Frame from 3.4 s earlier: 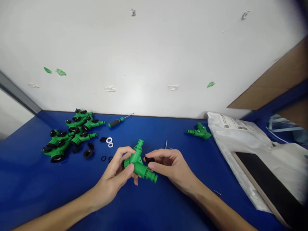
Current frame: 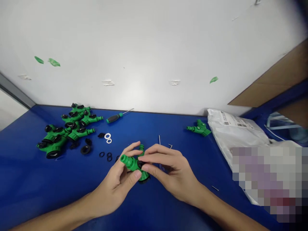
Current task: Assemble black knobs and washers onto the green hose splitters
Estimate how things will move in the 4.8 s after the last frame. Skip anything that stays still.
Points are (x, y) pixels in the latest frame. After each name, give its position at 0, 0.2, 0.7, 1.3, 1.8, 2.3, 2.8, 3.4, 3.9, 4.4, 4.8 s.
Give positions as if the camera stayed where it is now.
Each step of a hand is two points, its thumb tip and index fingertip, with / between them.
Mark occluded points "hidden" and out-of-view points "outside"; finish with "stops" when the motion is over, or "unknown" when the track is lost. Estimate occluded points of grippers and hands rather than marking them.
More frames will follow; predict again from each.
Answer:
green Y-shaped hose splitter: (136, 166) (133, 162) (131, 162) (129, 160) (127, 157) (128, 157) (130, 165) (131, 167) (131, 163) (132, 164) (129, 162)
black valve knob: (141, 164) (134, 156) (134, 157) (132, 154) (132, 156) (131, 154) (134, 161) (134, 162) (137, 164) (134, 156) (132, 155)
left hand: (139, 169)/(143, 153) (137, 163)/(142, 149) (135, 163)/(138, 145) (134, 166)/(136, 144) (133, 166)/(135, 143) (132, 161)/(132, 137) (135, 169)/(139, 142) (137, 172)/(141, 144) (136, 169)/(137, 145) (137, 164)/(139, 146) (133, 160)/(137, 149)
right hand: (144, 163)/(135, 162) (137, 156)/(130, 159) (133, 157)/(131, 164) (131, 158)/(132, 160) (126, 163)/(134, 166) (128, 160)/(128, 154) (141, 163)/(126, 162) (136, 164)/(128, 163) (130, 153)/(136, 169) (133, 160)/(132, 166) (133, 158)/(130, 162)

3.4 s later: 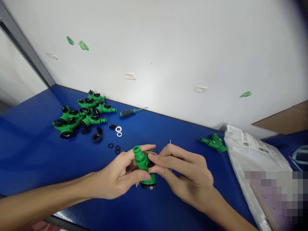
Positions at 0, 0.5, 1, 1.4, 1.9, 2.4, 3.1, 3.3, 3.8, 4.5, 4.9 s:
green Y-shaped hose splitter: (144, 166) (143, 162) (144, 164) (142, 161) (134, 164) (138, 162) (142, 160) (141, 158) (143, 162) (143, 167) (142, 167)
black valve knob: (151, 162) (152, 165) (150, 156) (148, 155) (135, 148) (135, 149) (142, 152) (141, 150) (144, 155) (148, 161) (148, 163)
small silver screw: hidden hidden hidden (154, 170) (154, 170) (154, 170) (154, 170) (154, 166) (172, 162) (153, 161) (152, 163)
left hand: (150, 173)/(156, 145) (147, 169)/(152, 145) (152, 165)/(153, 147) (148, 160)/(151, 149) (144, 145)/(138, 152) (144, 149)/(139, 151) (142, 144)/(142, 149) (143, 142)/(141, 148) (145, 148)/(142, 153) (151, 157)/(151, 159) (151, 159)/(151, 160)
right hand: (153, 165)/(146, 162) (147, 151)/(149, 170) (149, 160)/(146, 166) (150, 158)/(144, 161) (182, 151)/(176, 152) (186, 156)/(179, 153) (156, 169)/(152, 169) (160, 167)/(154, 168) (172, 163)/(172, 160) (157, 161)/(150, 166) (156, 164)/(150, 167)

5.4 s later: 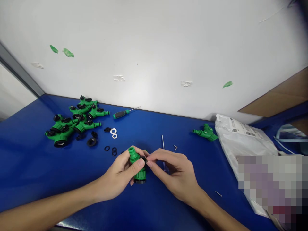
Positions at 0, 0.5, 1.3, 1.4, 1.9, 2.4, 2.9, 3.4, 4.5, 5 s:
green Y-shaped hose splitter: (138, 166) (138, 167) (139, 168) (139, 169) (141, 172) (139, 166) (134, 157) (133, 153) (134, 157) (135, 158)
black valve knob: (143, 161) (144, 163) (144, 164) (145, 164) (147, 168) (145, 166) (138, 151) (136, 149) (139, 154) (141, 158)
screwdriver with clear purple and red handle: (164, 156) (164, 156) (164, 156) (164, 156) (164, 156) (164, 156) (165, 149) (175, 154) (178, 156) (181, 161)
small silver screw: (146, 161) (147, 163) (148, 164) (148, 164) (150, 167) (149, 166) (140, 151) (139, 152) (142, 154) (144, 159)
left hand: (144, 157)/(148, 158) (145, 160)/(148, 162) (145, 162)/(148, 163) (145, 163)/(148, 164) (147, 165)/(146, 168) (147, 166)/(147, 166) (139, 147)/(140, 150) (137, 146)/(137, 147) (139, 152)/(140, 153) (140, 157)/(141, 156)
right hand: (148, 161)/(144, 163) (150, 163)/(147, 166) (151, 167)/(148, 169) (149, 166)/(148, 166) (150, 169)/(149, 167) (151, 167)/(147, 171) (168, 162)/(161, 157) (194, 153)/(190, 150) (190, 153)/(187, 153) (189, 155)/(187, 157)

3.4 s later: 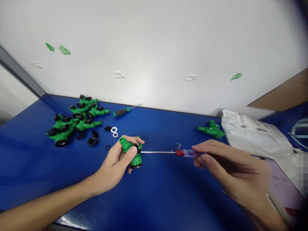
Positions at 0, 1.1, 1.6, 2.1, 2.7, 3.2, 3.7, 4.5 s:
green Y-shaped hose splitter: (133, 153) (134, 156) (135, 158) (133, 156) (135, 159) (133, 157) (132, 156) (137, 160)
black valve knob: (137, 148) (140, 154) (141, 158) (139, 156) (143, 163) (141, 159) (138, 156) (137, 154)
screwdriver with clear purple and red handle: (178, 153) (181, 155) (184, 160) (183, 162) (183, 161) (182, 163) (179, 161) (193, 153)
small silver screw: (140, 151) (143, 154) (144, 159) (142, 156) (146, 164) (144, 161) (141, 156) (138, 154)
left hand: (137, 145)/(137, 146) (139, 151)/(140, 152) (141, 156)/(142, 155) (138, 155)/(140, 154) (142, 163)/(143, 159) (139, 161)/(140, 159) (138, 155)/(139, 154) (136, 147)/(138, 151)
right hand: (199, 152)/(194, 149) (195, 151)/(191, 152) (194, 154)/(191, 157) (191, 161)/(190, 161) (184, 160)/(180, 160) (182, 165)/(181, 162) (177, 169)/(177, 161) (189, 153)/(188, 156)

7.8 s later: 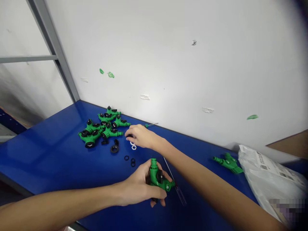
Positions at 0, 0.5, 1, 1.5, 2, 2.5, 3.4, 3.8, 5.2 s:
green Y-shaped hose splitter: (159, 181) (162, 173) (161, 179) (162, 185) (164, 186) (163, 179) (164, 184) (165, 185) (166, 193)
black valve knob: (160, 176) (158, 171) (162, 185) (168, 195) (171, 198) (169, 188) (170, 191) (167, 184) (175, 203)
black valve knob: (129, 136) (181, 169) (178, 176) (175, 177) (176, 178) (180, 175) (177, 182) (178, 183) (178, 180)
small silver screw: (161, 176) (159, 171) (164, 186) hidden hidden hidden hidden (169, 185) hidden
left hand: (171, 197)/(160, 173) (170, 183)/(161, 167) (173, 197)/(165, 160) (159, 194)/(168, 162) (158, 196)/(171, 163) (170, 194)/(167, 155) (175, 205)/(171, 163) (179, 202)/(176, 170) (155, 194)/(176, 168)
right hand: (128, 139)/(125, 140) (183, 171)/(181, 163) (178, 183)/(176, 170) (173, 183)/(173, 175) (174, 184)/(175, 176) (181, 175)/(177, 169) (178, 184)/(175, 183) (181, 187)/(175, 184) (176, 184)/(174, 178)

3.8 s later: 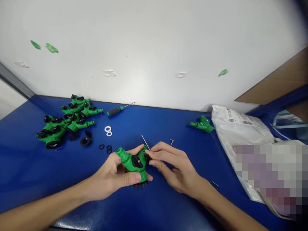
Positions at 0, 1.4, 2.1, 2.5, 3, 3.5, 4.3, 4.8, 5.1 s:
green Y-shaped hose splitter: (135, 164) (137, 170) (137, 171) (133, 161) (134, 162) stops
black valve knob: (137, 162) (146, 177) (145, 180) (139, 167) (137, 165) (139, 172) (127, 164) stops
black valve knob: (148, 158) (147, 155) (146, 158) (149, 150) (145, 156) stops
small silver screw: (139, 162) hidden hidden hidden (138, 165) (135, 164) (128, 164) stops
left hand: (144, 176)/(148, 145) (131, 173)/(143, 144) (129, 177)/(142, 147) (143, 173)/(142, 139) (144, 178)/(144, 143) (144, 182)/(145, 144) (140, 171)/(141, 139) (140, 171)/(143, 141) (140, 173)/(143, 143)
right hand: (151, 160)/(144, 159) (143, 160)/(144, 154) (140, 165)/(147, 165) (148, 155)/(147, 145) (149, 163)/(140, 158) (145, 165)/(141, 154) (166, 140)/(163, 137) (173, 143)/(168, 145) (175, 143)/(171, 146)

